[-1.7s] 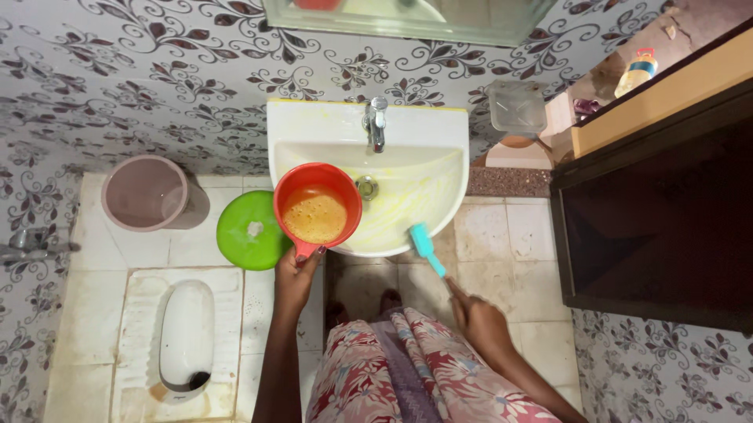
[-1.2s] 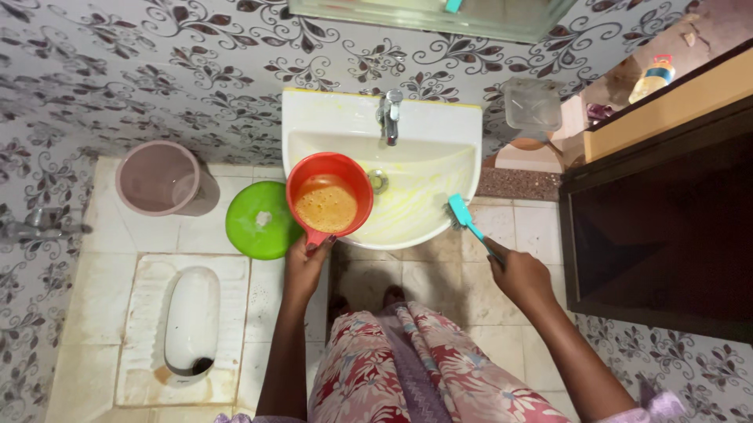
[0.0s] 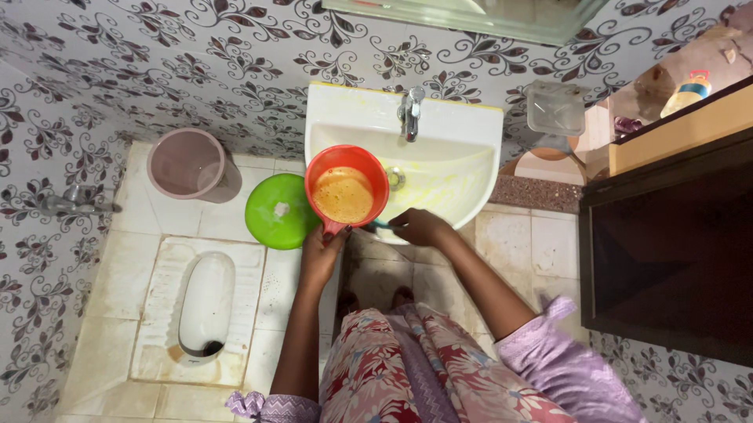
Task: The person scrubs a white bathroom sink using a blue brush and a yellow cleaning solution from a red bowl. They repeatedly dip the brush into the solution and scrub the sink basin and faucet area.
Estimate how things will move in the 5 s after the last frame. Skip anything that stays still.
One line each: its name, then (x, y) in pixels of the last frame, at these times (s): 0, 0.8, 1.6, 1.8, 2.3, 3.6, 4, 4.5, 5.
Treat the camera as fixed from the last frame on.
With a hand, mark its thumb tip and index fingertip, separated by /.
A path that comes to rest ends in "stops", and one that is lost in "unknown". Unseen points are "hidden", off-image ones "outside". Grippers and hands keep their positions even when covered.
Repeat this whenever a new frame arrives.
blue scrub brush: (381, 224) (472, 184) (434, 220) (426, 230) (428, 233) (417, 229) (431, 220) (480, 174) (481, 177)
right hand: (407, 233)/(401, 228) (475, 207)/(476, 208) (456, 239)/(451, 237) (452, 244)/(450, 242) (465, 253)/(456, 242) (451, 238)/(448, 238) (448, 229)/(448, 226) (485, 191)/(490, 198) (483, 199)/(490, 206)

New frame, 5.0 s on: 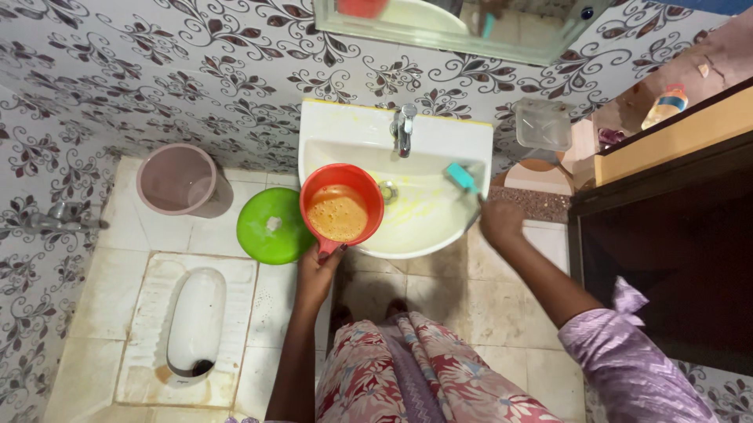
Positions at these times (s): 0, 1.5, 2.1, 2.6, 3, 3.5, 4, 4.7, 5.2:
red plastic bowl with handle: (342, 206) (344, 201) (344, 203) (341, 203) (340, 205) (347, 203) (340, 204) (324, 202) (330, 200)
blue scrub brush: (473, 189) (428, 245) (444, 224) (365, 215) (352, 211) (368, 214) (354, 215) stops
left hand: (342, 247)/(339, 238) (343, 244)/(340, 235) (342, 245)/(338, 233) (341, 245)/(337, 234) (340, 246)/(337, 235) (344, 245)/(343, 239) (338, 245)/(328, 237) (329, 243)/(321, 238) (333, 242)/(325, 234)
right hand: (476, 211)/(483, 217) (456, 262)/(448, 252) (462, 239)/(455, 226) (389, 239)/(378, 219) (373, 230)/(361, 216) (392, 239)/(381, 218) (373, 230)/(364, 217) (382, 246)/(369, 218) (383, 250)/(373, 222)

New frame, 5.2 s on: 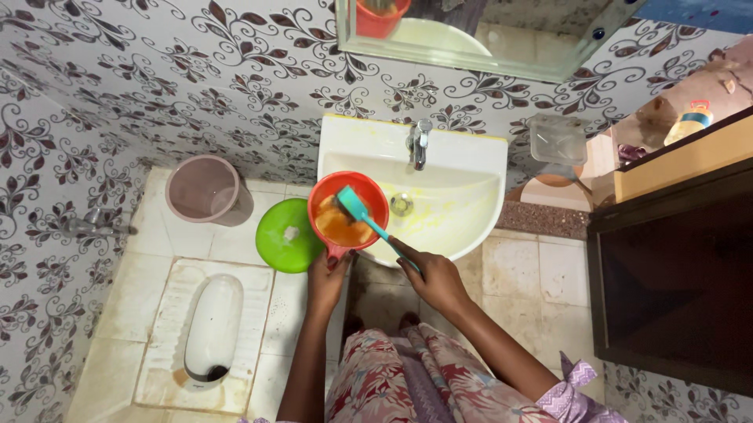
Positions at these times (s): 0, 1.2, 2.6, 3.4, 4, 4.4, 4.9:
blue scrub brush: (373, 226) (441, 240) (437, 256) (509, 198) (496, 194) (482, 227) (461, 249)
right hand: (399, 261)/(390, 233) (455, 255)/(452, 241) (467, 267)/(460, 256) (522, 224)/(524, 221) (515, 218)/(507, 213) (498, 241)/(492, 234) (485, 267)/(476, 254)

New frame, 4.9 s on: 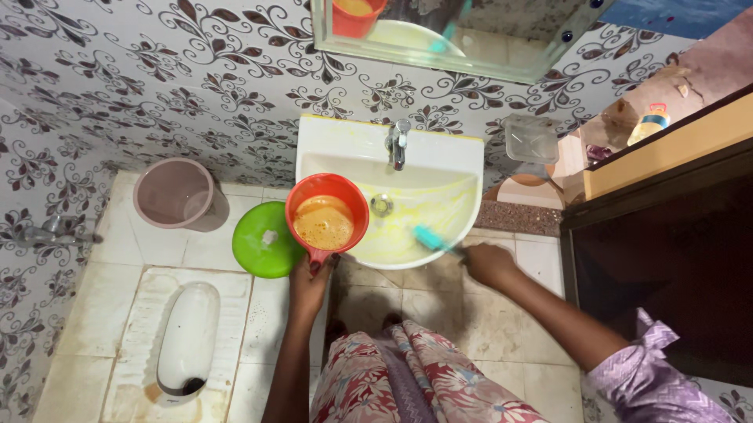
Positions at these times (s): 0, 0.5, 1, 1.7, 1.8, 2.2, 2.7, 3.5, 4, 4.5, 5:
blue scrub brush: (444, 246) (387, 263) (444, 242) (439, 238) (399, 254) (476, 208) (437, 235) (453, 218) (377, 251) (368, 254) (439, 232)
right hand: (467, 262)/(458, 250) (417, 283)/(410, 267) (461, 258)/(457, 251) (457, 252)/(454, 249) (423, 273)/(418, 265) (489, 234)/(482, 224) (451, 246)/(450, 245) (463, 235)/(465, 238) (395, 262)/(391, 253) (387, 269)/(386, 257) (451, 244)/(451, 243)

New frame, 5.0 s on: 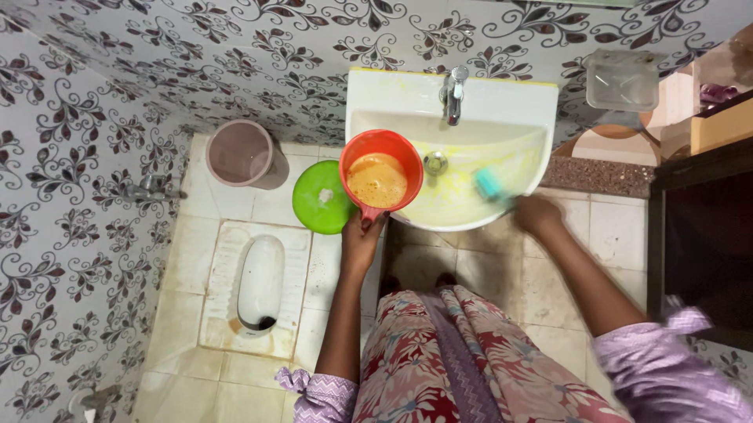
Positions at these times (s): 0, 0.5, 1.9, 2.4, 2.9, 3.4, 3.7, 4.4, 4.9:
blue scrub brush: (500, 195) (518, 183) (516, 189) (437, 215) (422, 211) (508, 181) (413, 211) (421, 211) (467, 214)
right hand: (514, 209)/(514, 208) (526, 203)/(523, 199) (524, 208)/(524, 203) (458, 225)/(452, 212) (440, 222)/(437, 210) (512, 203)/(509, 196) (433, 223)/(431, 212) (444, 227)/(442, 218) (496, 227)/(493, 222)

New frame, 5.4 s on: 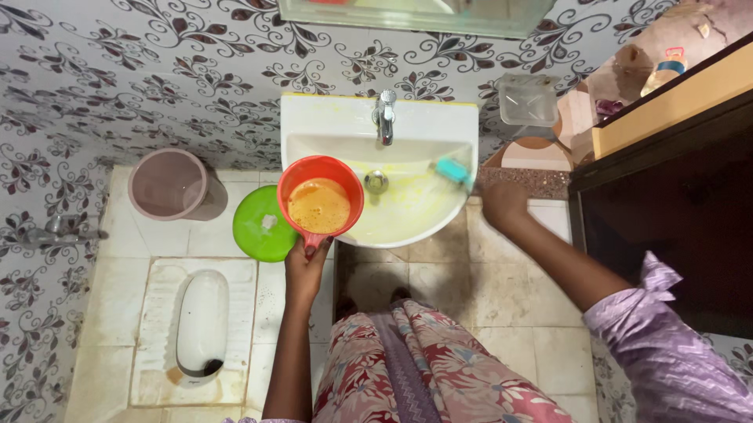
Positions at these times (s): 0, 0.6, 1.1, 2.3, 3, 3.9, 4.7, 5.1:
blue scrub brush: (466, 181) (453, 201) (470, 170) (435, 199) (404, 216) (370, 225) (438, 182) (368, 229)
right hand: (490, 204)/(487, 204) (478, 220)/(464, 203) (489, 197)/(479, 186) (452, 209)/(450, 203) (419, 232)/(417, 223) (393, 238)/(390, 231) (445, 206)/(448, 203) (383, 239)/(380, 232)

